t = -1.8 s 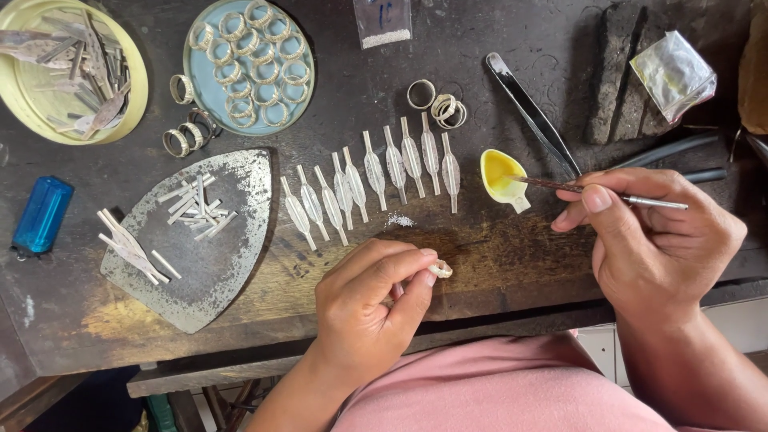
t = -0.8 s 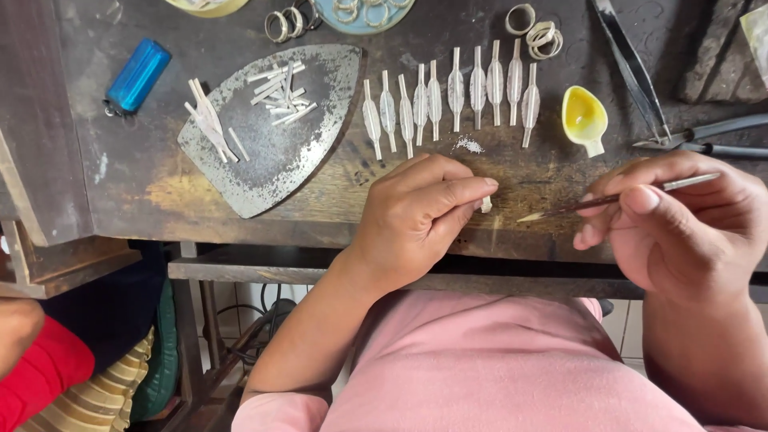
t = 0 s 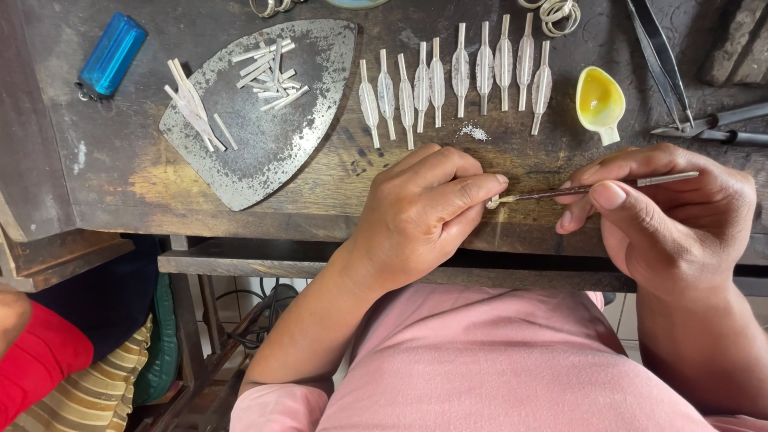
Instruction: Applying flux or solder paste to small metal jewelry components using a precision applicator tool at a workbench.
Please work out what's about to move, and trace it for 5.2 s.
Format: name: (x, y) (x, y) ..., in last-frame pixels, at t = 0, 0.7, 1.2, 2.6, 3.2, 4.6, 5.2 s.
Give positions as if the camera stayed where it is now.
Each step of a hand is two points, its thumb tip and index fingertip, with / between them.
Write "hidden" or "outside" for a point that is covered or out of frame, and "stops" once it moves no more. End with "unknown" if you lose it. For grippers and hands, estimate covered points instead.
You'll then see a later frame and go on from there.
small silver ring: (492, 200) (494, 201) (502, 196) (502, 199) (496, 199) (469, 176) (478, 178)
thin brown brush with silver end: (599, 187) (599, 190) (661, 170) (731, 135) (622, 192) (608, 157) (591, 158)
left hand: (486, 184)/(502, 180) (487, 184)/(504, 181) (491, 182)/(507, 177) (492, 193)/(503, 186) (483, 186)/(505, 182) (462, 165)/(469, 157) (470, 174)/(471, 166)
right hand: (596, 191)/(590, 177) (596, 196)/(591, 177) (662, 174)/(658, 164) (737, 124)/(726, 121) (636, 191)/(626, 181) (596, 165)/(587, 147) (590, 156)/(575, 149)

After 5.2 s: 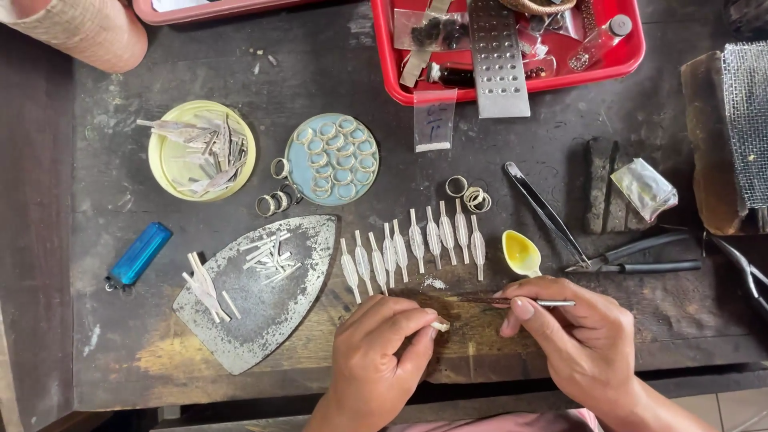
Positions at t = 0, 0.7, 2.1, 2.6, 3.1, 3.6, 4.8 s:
small silver ring: (439, 324) (440, 321) (436, 330) (443, 347) (443, 348) (445, 349) (468, 327)
thin brown brush with silver end: (518, 301) (527, 293) (525, 291) (518, 317) (517, 317) (521, 321) (546, 309)
left hand: (432, 320)/(432, 316) (434, 319)/(432, 314) (430, 321)/(430, 318) (436, 332)/(444, 334) (439, 335)/(443, 336) (438, 334)/(446, 335) (476, 337)/(467, 340)
right hand: (517, 301)/(506, 294) (521, 290)/(514, 292) (539, 291)/(536, 285) (530, 314)/(521, 307) (529, 317)/(516, 307) (532, 324)/(518, 304) (560, 308)/(547, 297)

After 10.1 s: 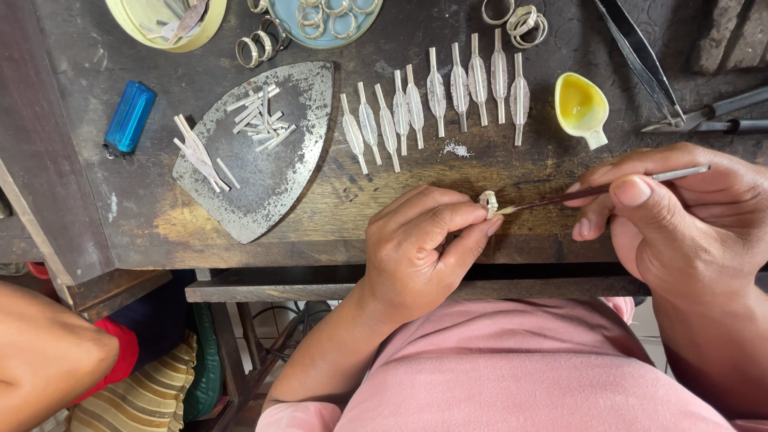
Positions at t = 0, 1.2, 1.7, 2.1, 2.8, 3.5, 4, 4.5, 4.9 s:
right hand: (626, 181)/(609, 176) (631, 178)/(611, 173) (637, 186)/(618, 177) (633, 181)/(612, 175) (636, 181)/(615, 178) (636, 183)/(617, 179) (645, 184)/(617, 179) (634, 181)/(612, 175) (635, 183)/(614, 177)

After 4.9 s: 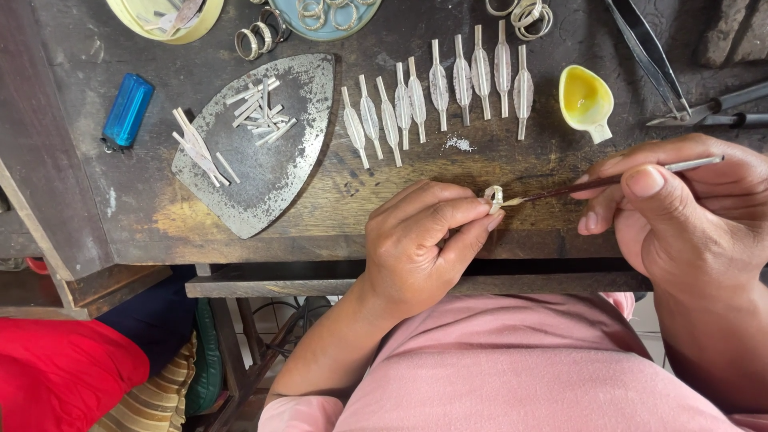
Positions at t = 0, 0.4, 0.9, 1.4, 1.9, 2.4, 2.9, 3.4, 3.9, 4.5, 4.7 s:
small silver ring: (493, 198) (492, 199) (490, 200) (489, 200) (493, 200) (494, 200) (483, 201) (474, 209) (473, 210) (473, 198) (479, 189)
thin brown brush with silver end: (613, 181) (612, 183) (610, 183) (609, 184) (612, 184) (615, 186) (633, 165) (629, 168) (629, 172) (624, 155) (628, 154)
left hand: (497, 210)/(488, 209) (497, 210)/(488, 209) (497, 209)/(489, 213) (497, 209)/(489, 213) (496, 212)/(486, 209) (497, 211)/(488, 210) (484, 213)/(477, 211) (478, 224)/(468, 224) (470, 220)/(465, 227) (467, 202)/(461, 207) (469, 196)/(470, 190)
right hand: (640, 177)/(618, 171) (640, 179)/(615, 172) (639, 178)/(616, 175) (639, 176)/(617, 173) (643, 178)/(618, 172) (646, 184)/(622, 174) (669, 152)/(639, 159) (661, 161)/(627, 162) (658, 161)/(629, 164) (649, 140)/(628, 150) (669, 144)/(641, 142)

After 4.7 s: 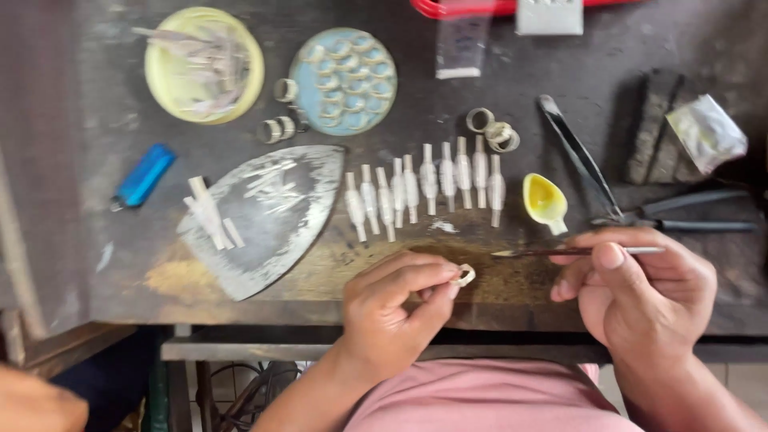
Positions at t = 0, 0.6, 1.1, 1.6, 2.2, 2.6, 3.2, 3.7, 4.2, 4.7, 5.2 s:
small silver ring: (463, 275) (478, 261) (479, 259) (477, 270) (474, 282) (477, 280) (479, 279) (476, 274) (480, 265) (478, 263) (468, 261)
thin brown brush with silver end: (578, 252) (632, 213) (630, 212) (633, 214) (651, 238) (571, 274) (573, 273) (646, 240) (631, 221) (633, 221) (576, 291)
left hand: (455, 280)/(456, 276) (477, 269)/(471, 262) (473, 264)/(470, 258) (469, 272)/(470, 269) (462, 283)/(467, 284) (467, 280)/(469, 281) (467, 280)/(471, 280) (473, 281)/(470, 283) (479, 275)/(475, 274) (477, 271)/(474, 273) (458, 271)/(464, 267)
right hand: (606, 249)/(587, 242) (643, 203)/(632, 204) (638, 205)/(627, 207) (642, 203)/(627, 208) (672, 231)/(655, 236) (594, 272)/(572, 263) (594, 272)/(570, 262) (655, 230)/(642, 230) (634, 214)/(627, 213) (638, 212)/(631, 213) (585, 298)/(576, 284)

